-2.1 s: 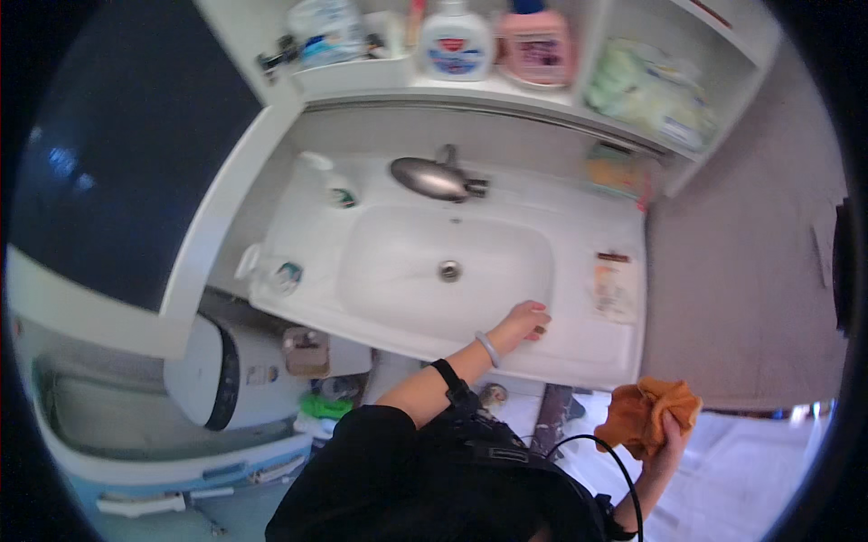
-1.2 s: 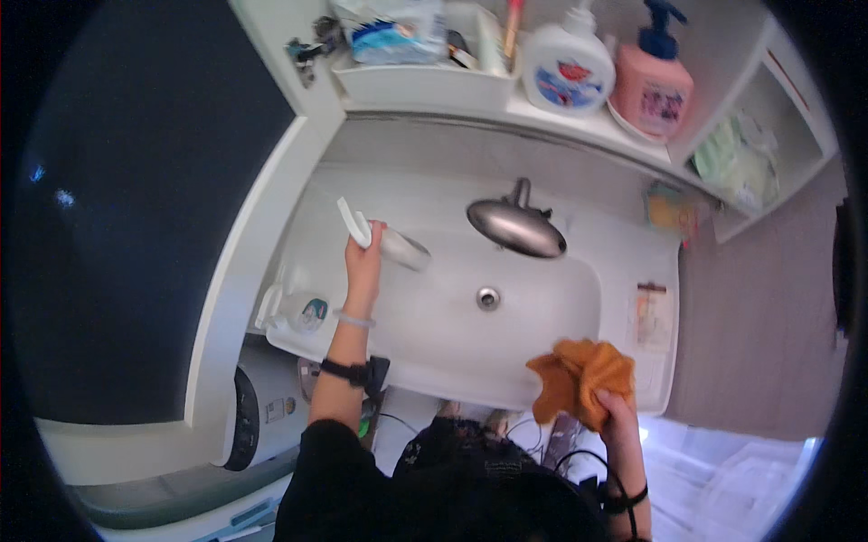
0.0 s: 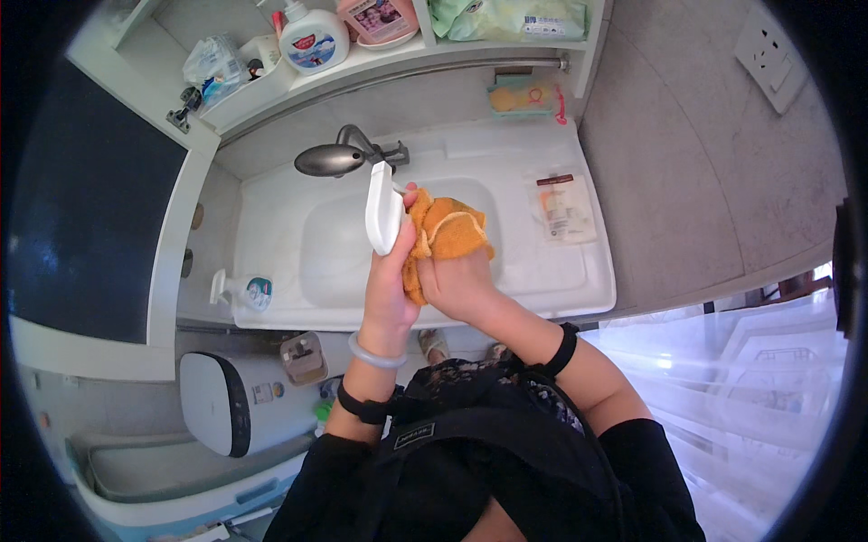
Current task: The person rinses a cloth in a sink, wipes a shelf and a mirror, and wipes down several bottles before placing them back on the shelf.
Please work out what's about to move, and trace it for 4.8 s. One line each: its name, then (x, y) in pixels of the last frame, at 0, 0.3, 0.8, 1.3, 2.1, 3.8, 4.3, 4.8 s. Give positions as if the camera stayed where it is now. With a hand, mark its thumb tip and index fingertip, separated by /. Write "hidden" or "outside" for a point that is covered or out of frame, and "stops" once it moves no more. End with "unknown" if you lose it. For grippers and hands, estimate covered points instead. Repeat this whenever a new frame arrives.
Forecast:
orange cloth: (448, 233) (444, 260) (454, 243) (433, 256) (464, 215) (289, 97) (218, 54) (383, 85)
white spray bottle with dark green label: (389, 217) (383, 235) (387, 240) (395, 253) (405, 270) (160, 26) hidden hidden
left hand: (403, 223)/(414, 194) (375, 230)/(393, 208) (403, 237)/(408, 217) (428, 280)/(419, 241) (441, 278)/(432, 260) (227, 36)/(157, 16) unknown
right hand: (418, 255)/(414, 216) (421, 291)/(413, 256) (420, 253)/(416, 228) (416, 279)/(415, 237) (465, 197)/(462, 184) (243, 102)/(253, 71) (207, 26)/(219, 12) (387, 47)/(387, 33)

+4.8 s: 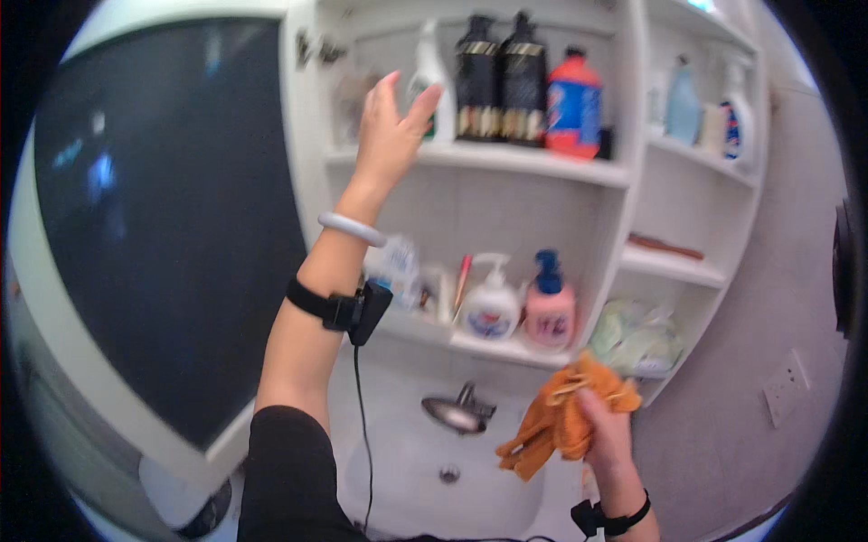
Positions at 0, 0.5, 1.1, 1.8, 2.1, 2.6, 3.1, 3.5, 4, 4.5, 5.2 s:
orange cloth: (567, 413) (517, 507) (450, 466) (517, 529) (529, 508) (552, 497) (532, 491) (554, 483) (526, 509) (518, 471) (457, 430)
white spray bottle with teal label: (302, 441) (302, 441) (396, 455) (529, 490) (541, 479) (525, 511) (487, 536) (494, 501) (445, 479) (464, 471) (456, 298)
left hand: (442, 96)/(401, 78) (320, 476)/(308, 473) (409, 478)/(400, 461) (511, 507)/(508, 463) (531, 498)/(522, 456) (529, 518)/(517, 478) (513, 525)/(512, 502) (490, 521)/(488, 497) (461, 488)/(461, 469) (464, 482)/(462, 465) (469, 359)/(432, 282)
right hand: (586, 392)/(583, 367) (537, 483)/(530, 478) (444, 478)/(444, 467) (525, 498)/(503, 488) (511, 512)/(517, 492) (540, 486)/(535, 480) (511, 503)/(526, 478) (558, 488)/(556, 466) (494, 515)/(507, 483) (514, 459)/(515, 443) (486, 381)/(475, 370)

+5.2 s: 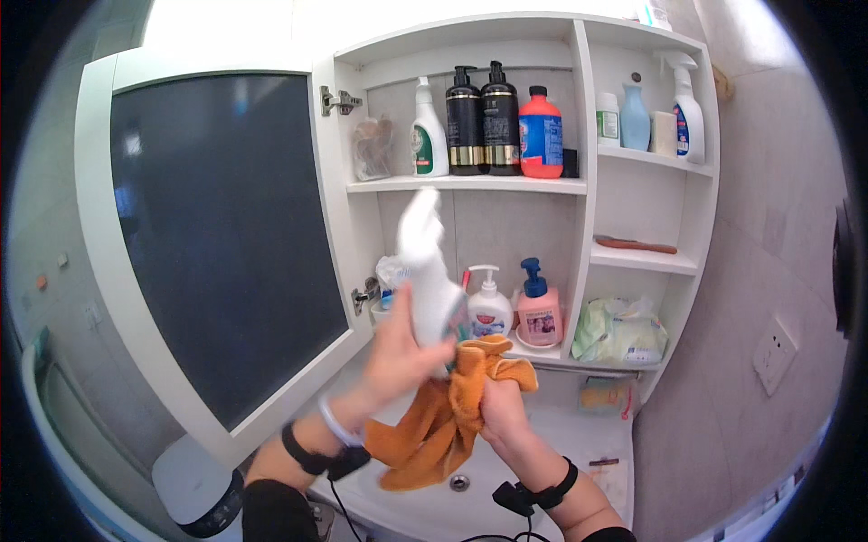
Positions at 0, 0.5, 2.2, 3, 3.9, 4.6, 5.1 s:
orange cloth: (448, 409) (530, 456) outside outside (524, 494) (612, 291) (610, 296)
white spray bottle with teal label: (433, 282) (397, 131) (356, 164) hidden hidden hidden hidden
mirrored cabinet door: (224, 244) (224, 244) (224, 244) (261, 357) (485, 229) (398, 342) (398, 342)
left hand: (449, 335)/(419, 280) (411, 146)/(386, 128) unknown
right hand: (468, 364)/(460, 359) (540, 426)/(534, 425) outside outside (521, 491)/(519, 483) (611, 289)/(612, 271) (603, 291)/(598, 275)

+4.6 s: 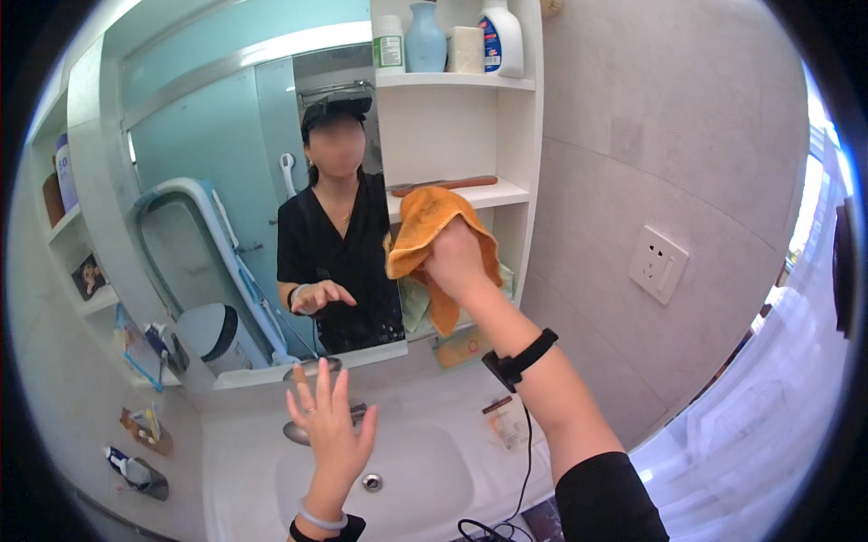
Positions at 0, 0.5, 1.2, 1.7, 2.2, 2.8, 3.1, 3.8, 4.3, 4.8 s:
orange cloth: (434, 241) (433, 251) (357, 498) (366, 493) (373, 507) (380, 507) (353, 507) (361, 506) (360, 504) (343, 504)
metal faucet handle: (359, 412) (366, 409) (376, 404) (370, 402) stops
left hand: (371, 410)/(346, 375) (392, 458)/(372, 427) (344, 485)/(356, 482) (364, 498)/(369, 493) (349, 485)/(361, 487) (349, 483)/(361, 483) (339, 486)/(359, 488) (343, 500)/(355, 496) (336, 498)/(339, 492) (347, 485)/(346, 478)
right hand: (433, 239)/(429, 219) (422, 248)/(411, 231) (389, 420)/(377, 406) (364, 477)/(362, 480) (373, 492)/(375, 484) (385, 485)/(387, 482) (332, 508)/(331, 501) (344, 510)/(346, 507) (358, 491)/(350, 488) (323, 509)/(327, 505)

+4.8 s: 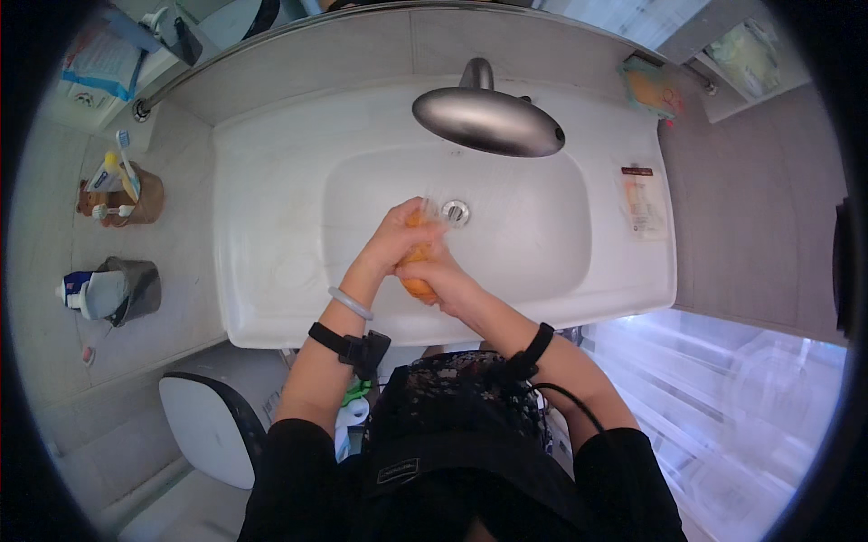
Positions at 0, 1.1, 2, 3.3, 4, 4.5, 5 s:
orange cloth: (419, 252) (437, 234) (439, 268) (427, 246) stops
left hand: (442, 226)/(438, 213) (417, 251)/(412, 240) (426, 243)/(442, 246) (265, 215)/(256, 200) (110, 270)/(97, 249) (292, 308)/(271, 284) (384, 249)/(371, 233)
right hand: (400, 267)/(402, 257) (477, 225)/(463, 224) (442, 245)/(432, 237) (525, 231)/(519, 214) (467, 297)/(455, 293) outside (477, 425)/(467, 409)

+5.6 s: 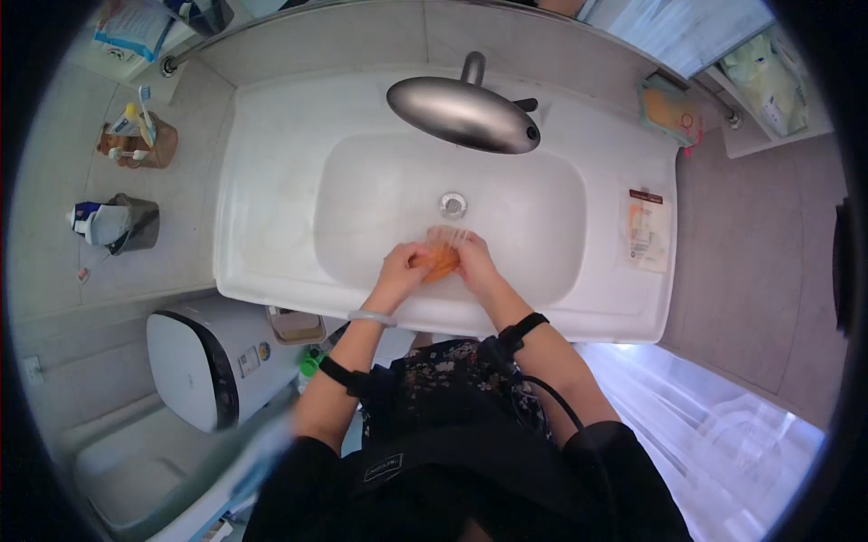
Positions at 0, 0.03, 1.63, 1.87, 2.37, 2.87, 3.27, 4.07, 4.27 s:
orange cloth: (438, 257) (439, 254) (440, 232) (437, 217) (468, 194) (449, 204) (502, 191) (456, 158) (431, 136)
metal faucet handle: (526, 104) (526, 104) (510, 97) (508, 97) (508, 97) (508, 97) (508, 97) (508, 97) hidden
left hand: (435, 248)/(434, 247) (434, 243)/(433, 244) (419, 215)/(433, 212) (436, 213)/(438, 203) (462, 153)/(473, 147) (454, 180)/(450, 180) (402, 195)/(404, 202) (370, 212)/(376, 211) (337, 214)/(345, 213)
right hand: (446, 233)/(446, 229) (442, 231)/(440, 224) (504, 109)/(526, 100) (471, 197)/(475, 200) (472, 187)/(462, 183) (438, 216)/(445, 207) (518, 172)/(517, 175) (413, 149)/(429, 129) (378, 133)/(395, 112)

